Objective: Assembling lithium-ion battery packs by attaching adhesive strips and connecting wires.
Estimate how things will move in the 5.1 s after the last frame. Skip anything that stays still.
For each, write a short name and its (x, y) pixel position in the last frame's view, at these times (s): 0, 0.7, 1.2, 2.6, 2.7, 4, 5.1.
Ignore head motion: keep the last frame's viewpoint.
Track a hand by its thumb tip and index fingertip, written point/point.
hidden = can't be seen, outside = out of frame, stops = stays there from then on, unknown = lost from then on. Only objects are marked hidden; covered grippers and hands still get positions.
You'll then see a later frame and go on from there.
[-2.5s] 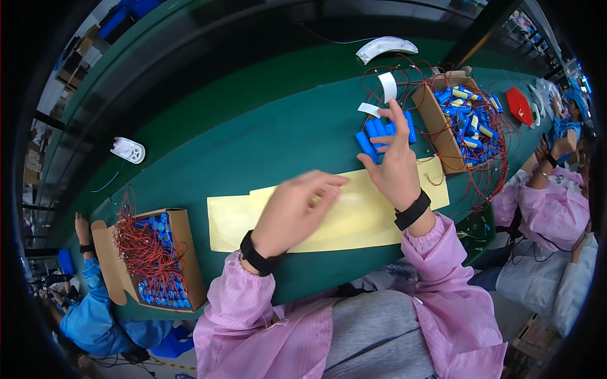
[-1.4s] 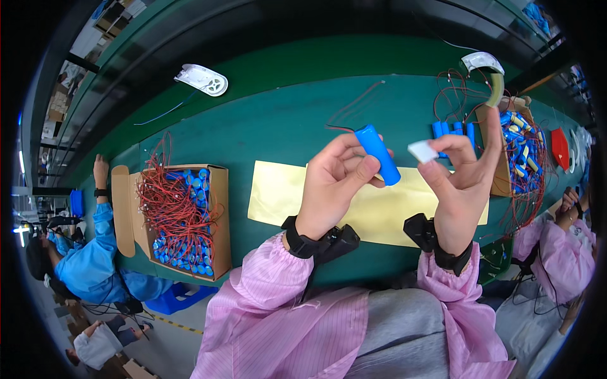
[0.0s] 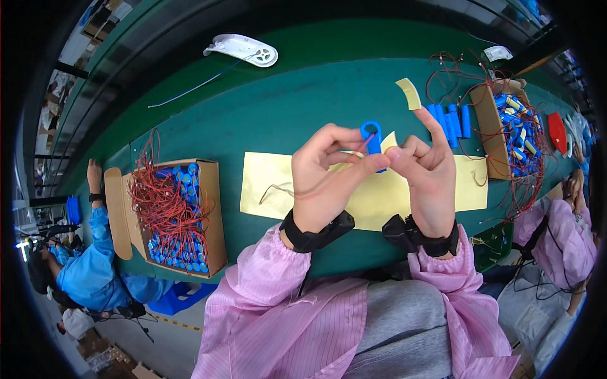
blue battery with wires: (374, 145) (321, 143) (373, 167) (345, 154) stops
blue battery with wires: (432, 115) (432, 115) (432, 115) (417, 129) (410, 132) (376, 155) (375, 154)
yellow-backed adhesive strip: (389, 143) (318, 150) (379, 175) (344, 163) (344, 164) stops
yellow-backed adhesive strip: (410, 93) (415, 86) (420, 84) (457, 62) (455, 60) (390, 154) (390, 152)
left hand: (380, 161)/(363, 136) (306, 130)/(334, 126) (385, 176)/(380, 159) (375, 151)/(364, 149) (377, 153)/(367, 151) (383, 164)/(374, 140) (382, 163)/(372, 143)
right hand: (391, 151)/(414, 111) (378, 155)/(418, 105) (393, 160)/(425, 105) (426, 148)/(455, 84) (420, 153)/(456, 85) (400, 156)/(397, 167) (397, 155)/(397, 165)

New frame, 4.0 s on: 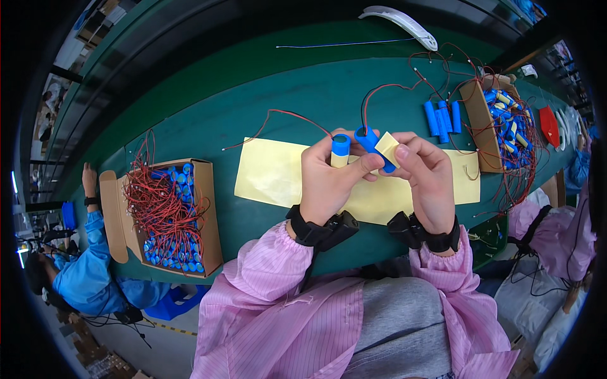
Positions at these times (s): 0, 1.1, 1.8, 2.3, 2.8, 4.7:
blue battery with wires: (340, 151) (339, 149) (320, 166) (314, 172) (323, 170) (505, 204)
blue battery with wires: (374, 149) (373, 148) (349, 151) (349, 166) (362, 160) (526, 186)
yellow-backed adhesive strip: (388, 148) (387, 146) (352, 157) (350, 175) hidden hidden
left hand: (381, 158)/(371, 135) (380, 156)/(370, 138) (339, 155)/(342, 131) (326, 158)/(342, 159) (345, 163)/(353, 157) (404, 236)/(402, 213)
right hand: (397, 150)/(395, 160) (395, 149)/(394, 158) (370, 168)/(373, 138) (381, 170)/(368, 145) (384, 170)/(373, 151) (578, 146)/(560, 167)

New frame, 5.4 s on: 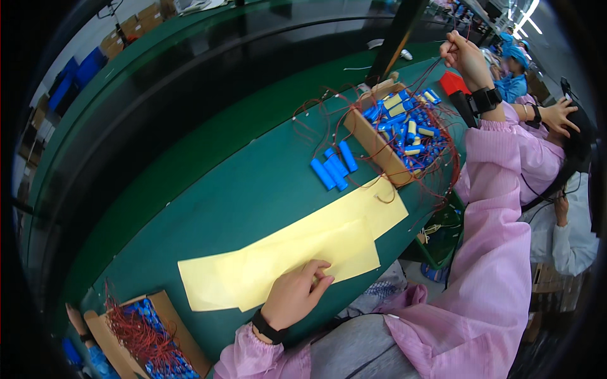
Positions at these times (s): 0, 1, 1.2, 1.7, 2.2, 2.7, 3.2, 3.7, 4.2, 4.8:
yellow backing sheet: (294, 260) (293, 250) (454, 207) (457, 214) hidden hidden hidden hidden hidden hidden
yellow adhesive strip sheet: (346, 214) (346, 214) (346, 214) (346, 214) (346, 214) (346, 214) (299, 234) (299, 216) (298, 214) (293, 219)
left hand: (330, 280)/(324, 267) (322, 272)/(319, 264) (310, 267)/(311, 263) (320, 267)/(323, 261) (302, 253)/(299, 247) (209, 249)/(207, 241) (210, 248)/(212, 242) (219, 262)/(232, 266) (218, 258)/(218, 256) (218, 269)/(220, 264)
right hand: (450, 32)/(443, 43) (370, 243)/(367, 229) (492, 198)/(492, 191) (448, 242)/(450, 227) (462, 211)/(474, 199) (302, 281)/(277, 248) (284, 280)/(248, 228) (272, 262)/(259, 244) (271, 262)/(262, 249) (240, 267)/(214, 263)

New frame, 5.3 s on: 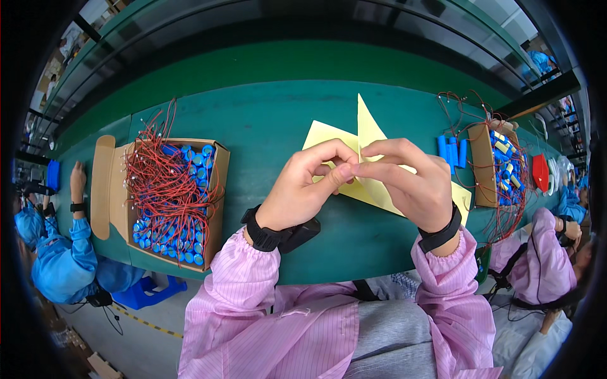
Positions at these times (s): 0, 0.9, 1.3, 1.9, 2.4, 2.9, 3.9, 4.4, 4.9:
blue battery with wires: (442, 149) (442, 149) (442, 149) (442, 149) (442, 149) (442, 149) (441, 149) (441, 149) (378, 178)
yellow-backed adhesive strip: hidden hidden hidden hidden hidden hidden (443, 141) (456, 117) (401, 137)
yellow adhesive strip sheet: (398, 175) (401, 180) (399, 175) (392, 184) (392, 184) (394, 181) (364, 182) (378, 179) (378, 179)
left hand: (355, 166)/(356, 171) (359, 171)/(357, 172) (356, 172)/(348, 171) (356, 174)/(348, 175) (356, 174)/(350, 174) (343, 171)/(337, 172) (295, 160)/(285, 165) (367, 181)/(369, 172) (380, 183)/(377, 169)
right hand: (375, 175)/(359, 166) (370, 175)/(372, 163) (362, 185)/(369, 173) (369, 180)/(368, 175) (368, 179)/(362, 175) (373, 178)/(365, 159) (447, 151)/(459, 139) (441, 160)/(460, 124) (382, 192)/(419, 144)

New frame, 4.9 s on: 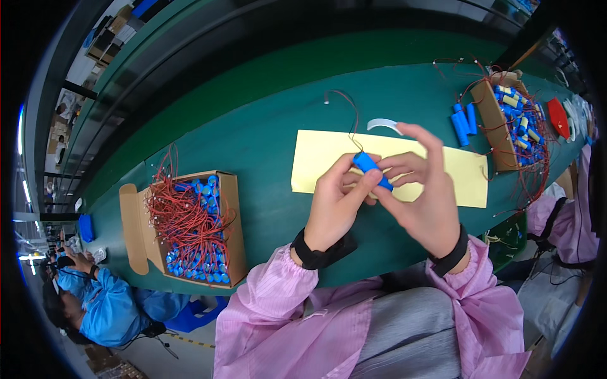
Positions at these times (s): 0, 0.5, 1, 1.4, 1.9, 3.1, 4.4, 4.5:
blue battery with wires: (373, 171) (367, 173) (368, 176) (360, 177) (338, 186) (353, 205) (364, 192) (366, 191)
yellow-backed adhesive strip: (383, 124) (387, 170) (381, 171) (372, 176) (351, 187) hidden hidden hidden
left hand: (377, 175)/(374, 160) (370, 180)/(364, 145) (373, 185)/(367, 152) (365, 185)/(362, 156) (341, 185)/(333, 151) (357, 189)/(363, 174) (365, 192)/(367, 173) (367, 195)/(368, 174)
right hand: (378, 185)/(404, 126) (397, 169)/(408, 185) (391, 168)/(403, 188) (378, 180)/(386, 184) (367, 189)/(387, 154) (371, 174)/(359, 169) (385, 170)/(373, 169) (387, 169)/(375, 169)

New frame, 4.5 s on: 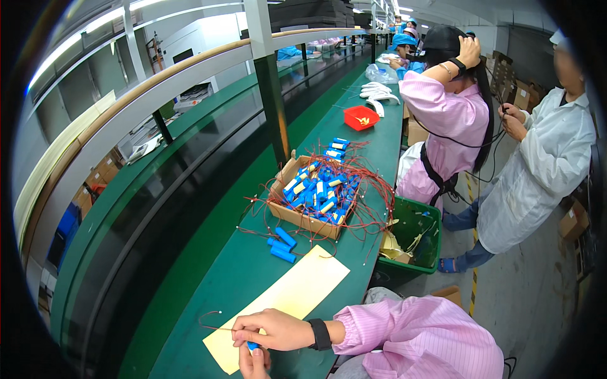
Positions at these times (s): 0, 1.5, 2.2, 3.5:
yellow adhesive strip sheet: (281, 301) (281, 301) (278, 307) (259, 308)
left hand: (255, 349)/(254, 335) (268, 346)/(258, 339) (247, 355)/(201, 341) (229, 349)/(224, 346)
right hand: (238, 336)/(240, 337) (340, 163)/(342, 156) (241, 337)/(230, 344) (217, 343)/(210, 340)

